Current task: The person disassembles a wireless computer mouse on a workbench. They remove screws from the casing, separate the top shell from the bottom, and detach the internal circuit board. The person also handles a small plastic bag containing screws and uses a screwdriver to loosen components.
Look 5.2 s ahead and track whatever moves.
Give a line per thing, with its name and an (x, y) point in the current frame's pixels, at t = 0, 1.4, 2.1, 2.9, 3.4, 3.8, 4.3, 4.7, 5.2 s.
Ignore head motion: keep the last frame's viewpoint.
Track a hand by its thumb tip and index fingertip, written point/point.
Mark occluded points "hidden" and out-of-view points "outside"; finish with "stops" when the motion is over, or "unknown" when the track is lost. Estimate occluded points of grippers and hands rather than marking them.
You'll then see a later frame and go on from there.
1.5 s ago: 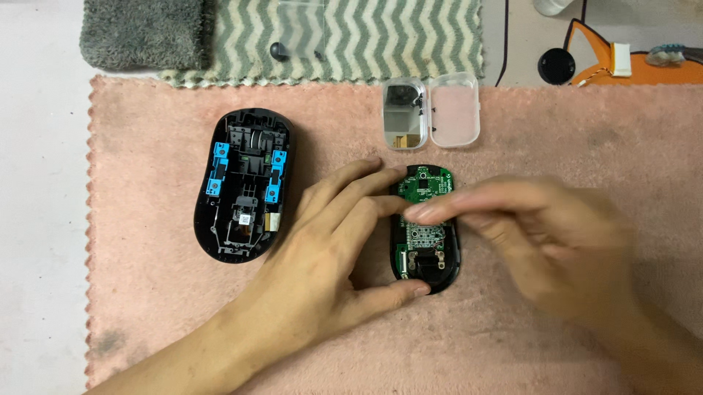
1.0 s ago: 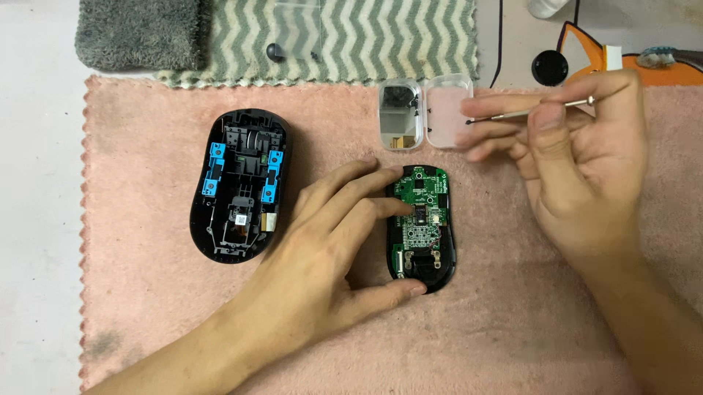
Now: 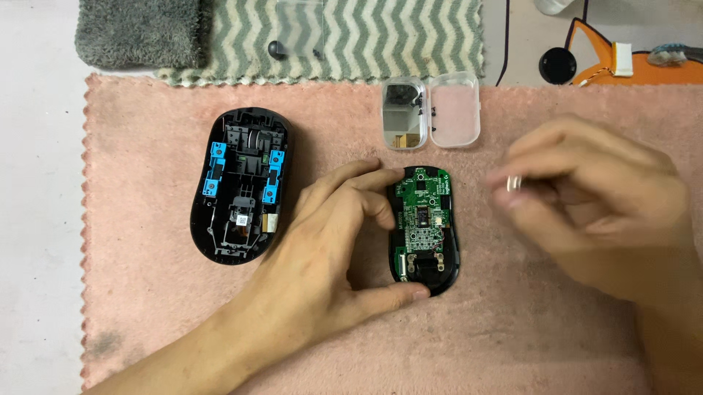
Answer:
small silver screwdriver: (514, 183) hidden (511, 221) (507, 209) (525, 199) (523, 225) (528, 212) (579, 182) outside
green circuit board: (424, 215) (424, 215) (424, 215) (430, 206) (436, 189) (424, 213) (431, 230) (483, 245) (599, 140)
small black sensor piece: hidden hidden hidden hidden hidden hidden hidden (437, 261) (396, 109)
left hand: (423, 299)/(385, 229) (428, 303)/(426, 211) (428, 313)/(406, 202) (428, 331)/(400, 159) (369, 209)/(396, 148) (380, 221)/(425, 179) (389, 237)/(426, 206) (417, 271)/(443, 248) (380, 139)/(390, 103)
right hand: (493, 186)/(486, 181) (465, 240)/(444, 244) (466, 207)/(453, 163) (462, 188)/(457, 155) (467, 166)/(475, 139) (456, 196)/(465, 153) (458, 208)/(453, 186) (518, 208)/(510, 194) (656, 97)/(646, 84)

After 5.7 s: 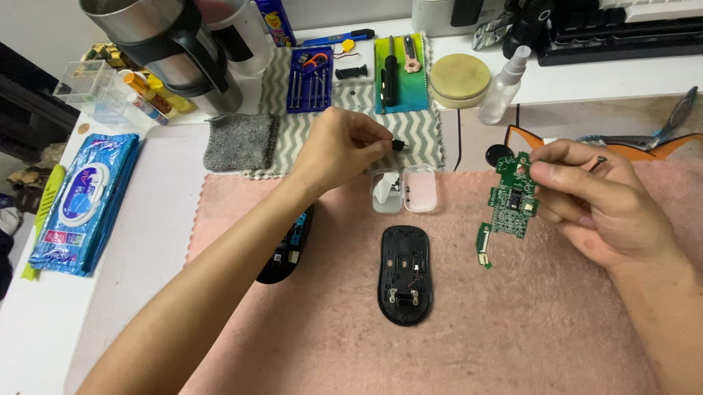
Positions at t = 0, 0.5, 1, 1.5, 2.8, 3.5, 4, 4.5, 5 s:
small silver screwdriver: (599, 163) (581, 180) (541, 211) (604, 255) hidden hidden (490, 149) (506, 177) (489, 247)
green circuit board: (513, 199) (488, 205) (424, 247) (522, 246) (543, 203) stops
small white battery with wires: (553, 149) (553, 149) (553, 149) (553, 149) hidden hidden (476, 144) (467, 156) (467, 156)
left hand: (386, 146)/(391, 144) (407, 179)/(420, 182) (421, 287)/(425, 262) (425, 301)/(426, 247) (424, 344)/(414, 246) (421, 344)/(413, 248) (415, 345)/(411, 252) (403, 338)/(395, 245) (407, 362)/(396, 250)
right hand: (541, 171)/(529, 166) (514, 200)/(517, 189) (482, 209)/(462, 204) (541, 256)/(535, 237) (475, 161)/(480, 137) (538, 158)/(538, 150) (472, 152)/(468, 139) (482, 185)/(473, 164) (475, 255)/(452, 248)

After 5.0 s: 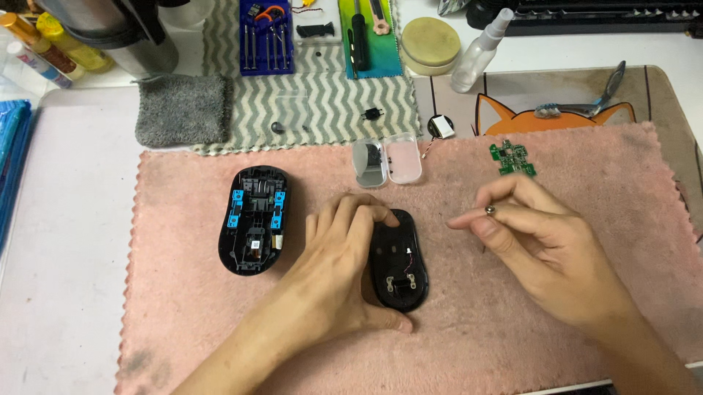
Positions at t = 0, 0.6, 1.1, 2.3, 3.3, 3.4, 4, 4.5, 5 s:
small silver screwdriver: (489, 216) (445, 266) (436, 277) (440, 280) (456, 279) (460, 282) (475, 278) (460, 288) (455, 296)
left hand: (409, 340)/(390, 227) (401, 337)/(387, 254) (400, 336)/(386, 252) (400, 335)/(384, 256) (401, 338)/(383, 255) (401, 335)/(383, 255) (416, 294)/(414, 278) (397, 260)/(392, 259) (399, 265)/(387, 263)
right hand: (477, 225)/(449, 220) (425, 279)/(429, 261) (420, 280)/(420, 272) (440, 285)/(423, 275) (451, 277)/(464, 268) (460, 276)/(473, 273) (483, 269)/(503, 272) (446, 288)/(464, 283) (438, 295)/(448, 291)

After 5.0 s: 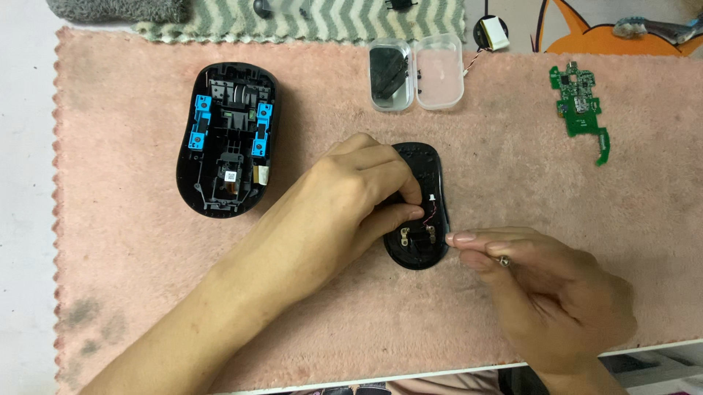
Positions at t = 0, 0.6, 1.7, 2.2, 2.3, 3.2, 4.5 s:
small silver screwdriver: (485, 255) (461, 240) hidden hidden hidden hidden hidden
left hand: (425, 214)/(410, 211) (423, 196)/(424, 201) (438, 232)/(431, 224) (435, 230)/(430, 224) (433, 230)/(429, 224) (442, 216)/(444, 211) (433, 173)/(448, 176)
right hand: (462, 251)/(479, 249) (483, 241)/(456, 231) (480, 232)/(478, 222) (454, 254)/(443, 253) (448, 253)/(450, 243) (475, 205)/(476, 203) (449, 177)/(451, 160)

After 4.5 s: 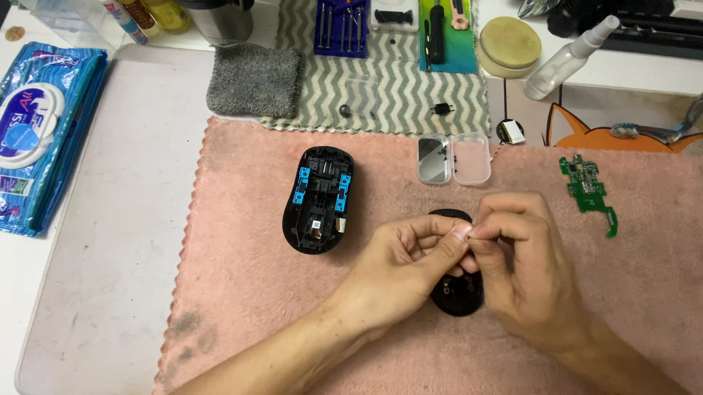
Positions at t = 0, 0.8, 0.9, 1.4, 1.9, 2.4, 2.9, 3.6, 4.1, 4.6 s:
small silver screwdriver: hidden hidden hidden (599, 139) hidden hidden hidden hidden (611, 274) (486, 281)
left hand: (468, 235)/(480, 238) (481, 234)/(482, 248) (478, 228)/(476, 237) (378, 43)/(379, 55) (389, 47)/(400, 45) (433, 88)/(445, 90) (488, 257)/(510, 252) (473, 297)/(480, 224) (435, 313)/(482, 231) (448, 321)/(481, 228)
right hand: (482, 238)/(483, 226) (492, 249)/(507, 237) (513, 247)/(524, 229) (553, 131)/(559, 129) (562, 130)/(550, 89) (561, 106)/(554, 108) (522, 121)/(532, 123) (574, 119)/(573, 107) (577, 278)/(579, 261) (481, 285)/(491, 282)

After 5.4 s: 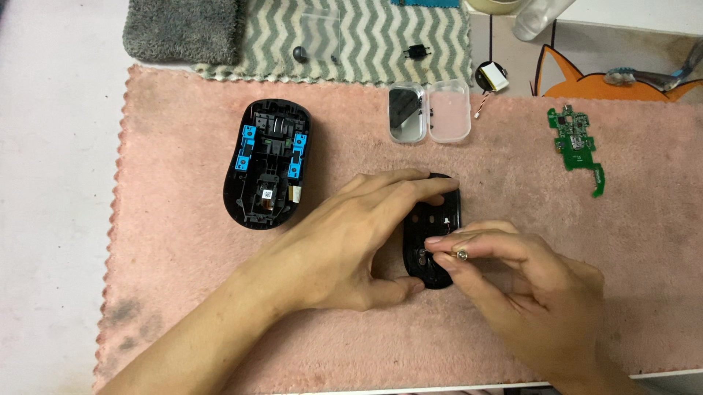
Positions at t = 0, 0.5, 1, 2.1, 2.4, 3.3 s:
small silver screwdriver: (453, 253) (441, 248) (452, 256) (471, 242) (479, 232) (448, 255)
left hand: (418, 293)/(453, 187) (415, 293)/(449, 186) (425, 289)/(422, 250) (426, 288)/(425, 255) (426, 278)/(426, 256) (424, 225)/(412, 223)
right hand: (440, 259)/(459, 252) (451, 247)/(441, 229) (454, 252)/(447, 236) (472, 240)/(477, 225) (482, 230)/(489, 213) (449, 252)/(459, 258)

